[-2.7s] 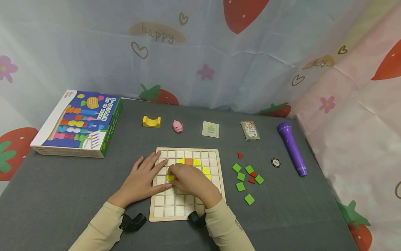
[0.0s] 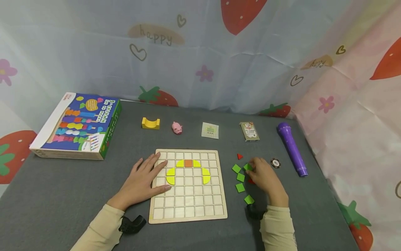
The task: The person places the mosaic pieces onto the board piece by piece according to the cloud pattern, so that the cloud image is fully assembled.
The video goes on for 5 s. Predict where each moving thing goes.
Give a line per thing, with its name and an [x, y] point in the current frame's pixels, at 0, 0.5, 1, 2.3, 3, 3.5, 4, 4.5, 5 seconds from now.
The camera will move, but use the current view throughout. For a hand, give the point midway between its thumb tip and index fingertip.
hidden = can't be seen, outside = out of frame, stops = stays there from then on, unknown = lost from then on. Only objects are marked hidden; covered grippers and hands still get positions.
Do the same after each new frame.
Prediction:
green square tile: [247, 167] [228, 163] [205, 170] [197, 171] stops
green square tile: [259, 181] [259, 181] [259, 181] [259, 181] [259, 181] [258, 181] [259, 181] [253, 173] [221, 165]
right hand: [242, 165] [223, 162] [203, 168] [196, 170] [238, 167] [254, 179] [254, 180] [248, 172] [218, 164]

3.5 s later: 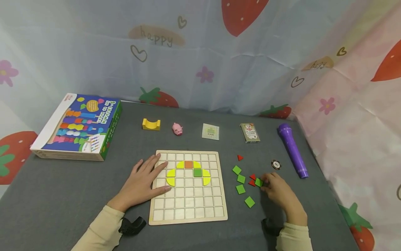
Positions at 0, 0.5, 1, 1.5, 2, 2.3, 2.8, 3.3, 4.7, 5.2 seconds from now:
green square tile: [259, 183] [259, 183] [253, 175] [221, 166] [194, 171] [191, 172] stops
green square tile: [237, 170] [237, 170] [237, 170] [237, 170] [237, 170] [237, 170] [237, 170] [237, 170] [236, 168] [220, 164]
right hand: [255, 181] [254, 181] [249, 173] [218, 166] [193, 168] [190, 170] [189, 171] [193, 168] [231, 166] [217, 164]

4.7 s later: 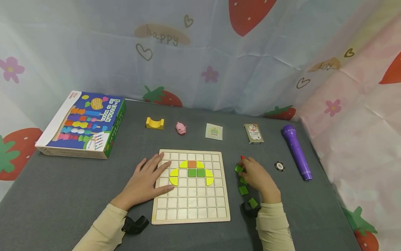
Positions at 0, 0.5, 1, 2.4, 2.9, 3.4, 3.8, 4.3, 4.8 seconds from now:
green square tile: [239, 169] [224, 165] [203, 168] [183, 173] stops
green square tile: [243, 181] [243, 181] [243, 181] [243, 181] [243, 181] [243, 180] [244, 179] [243, 177] [235, 174]
right hand: [234, 166] [220, 164] [203, 167] [184, 171] [184, 170] [218, 166] [237, 173] [238, 174] [231, 172]

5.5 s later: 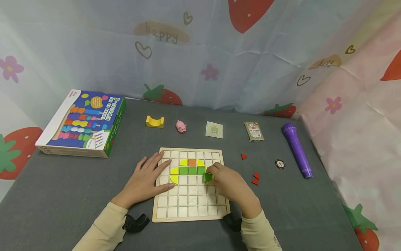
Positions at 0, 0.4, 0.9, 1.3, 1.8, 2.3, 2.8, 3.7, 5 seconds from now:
green square tile: [244, 188] [244, 188] [244, 188] [244, 188] [244, 188] [244, 188] [242, 186] [227, 177] [195, 179]
right hand: [207, 175] [203, 177] [202, 177] [201, 177] [208, 173] [239, 178] [239, 183] [225, 175] [194, 177]

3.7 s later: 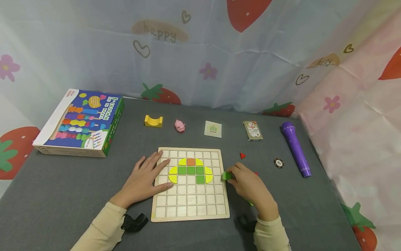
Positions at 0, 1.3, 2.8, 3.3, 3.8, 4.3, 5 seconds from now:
green square tile: [226, 176] [194, 179] stops
green square tile: [251, 204] [251, 204] [251, 204] [251, 204] [251, 199] [247, 193] [208, 175]
right hand: [224, 175] [193, 176] [207, 172] [238, 184] [244, 195] [242, 189] [207, 173]

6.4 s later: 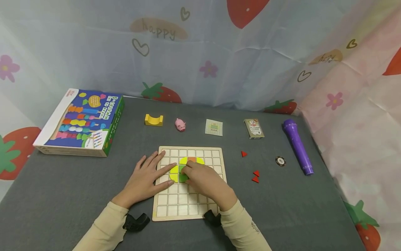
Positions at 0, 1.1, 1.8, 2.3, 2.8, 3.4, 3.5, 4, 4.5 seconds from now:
red triangle tile: [244, 153] [244, 153] [244, 153] [244, 153] [244, 153] [243, 153] [243, 153] [237, 153] [222, 155]
right hand: [184, 176] [200, 168] [209, 169] [189, 179] [213, 160] [238, 152] [238, 152] [232, 152] [219, 154]

